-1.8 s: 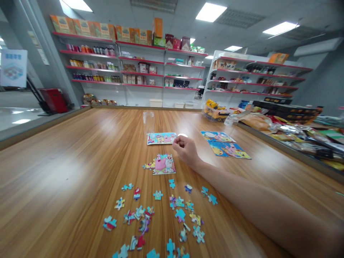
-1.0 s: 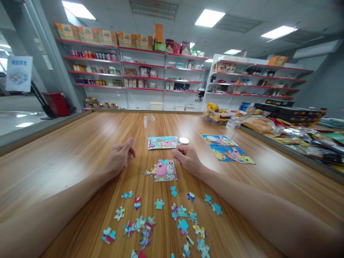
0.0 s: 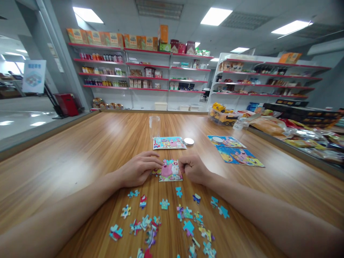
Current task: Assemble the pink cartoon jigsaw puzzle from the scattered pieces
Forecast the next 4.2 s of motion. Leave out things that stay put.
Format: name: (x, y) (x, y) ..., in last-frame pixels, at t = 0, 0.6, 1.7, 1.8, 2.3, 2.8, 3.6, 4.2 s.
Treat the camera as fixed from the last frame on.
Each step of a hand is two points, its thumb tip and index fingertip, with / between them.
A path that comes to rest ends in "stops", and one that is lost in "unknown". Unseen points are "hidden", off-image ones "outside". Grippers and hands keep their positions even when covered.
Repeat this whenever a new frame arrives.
partly assembled pink cartoon puzzle: (170, 171) (170, 171) (170, 171) (170, 171) (170, 171) (174, 175) (175, 177) (175, 177)
purple and teal puzzle piece: (180, 212) hidden (175, 210) (175, 210) (173, 179) (172, 158) (167, 162) hidden
teal patterned puzzle piece: (164, 204) (164, 204) (164, 204) (164, 204) (170, 211) (169, 208) stops
left hand: (152, 166)/(166, 169) (152, 167)/(166, 170) (150, 169)/(165, 174) (149, 169)/(165, 174) (145, 161)/(161, 161) (147, 170)/(169, 177) (145, 172)/(169, 180) (161, 164)/(164, 158)
right hand: (186, 168)/(184, 174) (193, 226)/(185, 221) (180, 217)/(181, 209) (180, 217)/(181, 209) (180, 213)/(176, 211) (172, 156)/(172, 157) (169, 161)/(165, 159) (166, 161)/(164, 158)

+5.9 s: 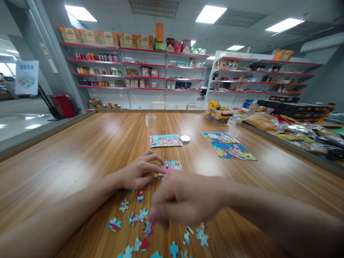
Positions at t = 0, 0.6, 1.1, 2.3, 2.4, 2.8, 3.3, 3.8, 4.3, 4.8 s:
plain turquoise puzzle piece: (174, 249) (174, 249) (174, 249) (173, 256) (168, 253) (164, 250) stops
red and teal striped puzzle piece: hidden hidden hidden hidden hidden hidden (164, 234) (159, 226) (160, 219) (161, 213)
purple multicolored puzzle piece: (149, 223) (149, 223) (149, 223) (149, 223) (149, 223) (149, 223) (149, 223) (149, 223) (159, 190) (165, 168)
left hand: (155, 176)/(167, 178) (154, 176)/(168, 178) (137, 137)/(140, 148) (140, 138)/(141, 151) (140, 139)/(142, 152) (160, 174)/(166, 172) (160, 176)/(166, 179) (158, 176)/(162, 179) stops
right hand: (159, 193)/(164, 207) (170, 181)/(175, 179) (175, 165)/(162, 170) (176, 257)/(180, 233) (170, 257)/(176, 231) (165, 246)/(169, 222) (166, 248)/(172, 228) (166, 232)/(161, 227) (168, 231)/(162, 227) (173, 172)/(167, 173)

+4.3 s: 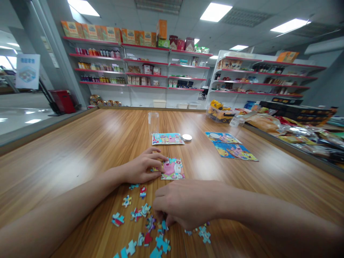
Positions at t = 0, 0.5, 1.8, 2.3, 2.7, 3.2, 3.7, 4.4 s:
purple multicolored puzzle piece: (161, 186) (167, 165) (167, 162) (168, 162) (168, 161) (165, 162) (165, 160) hidden
right hand: (170, 227)/(164, 223) (175, 169)/(169, 170) (173, 162)/(168, 161) (172, 162)/(169, 161) (172, 163)/(171, 163) (174, 162)/(166, 162) stops

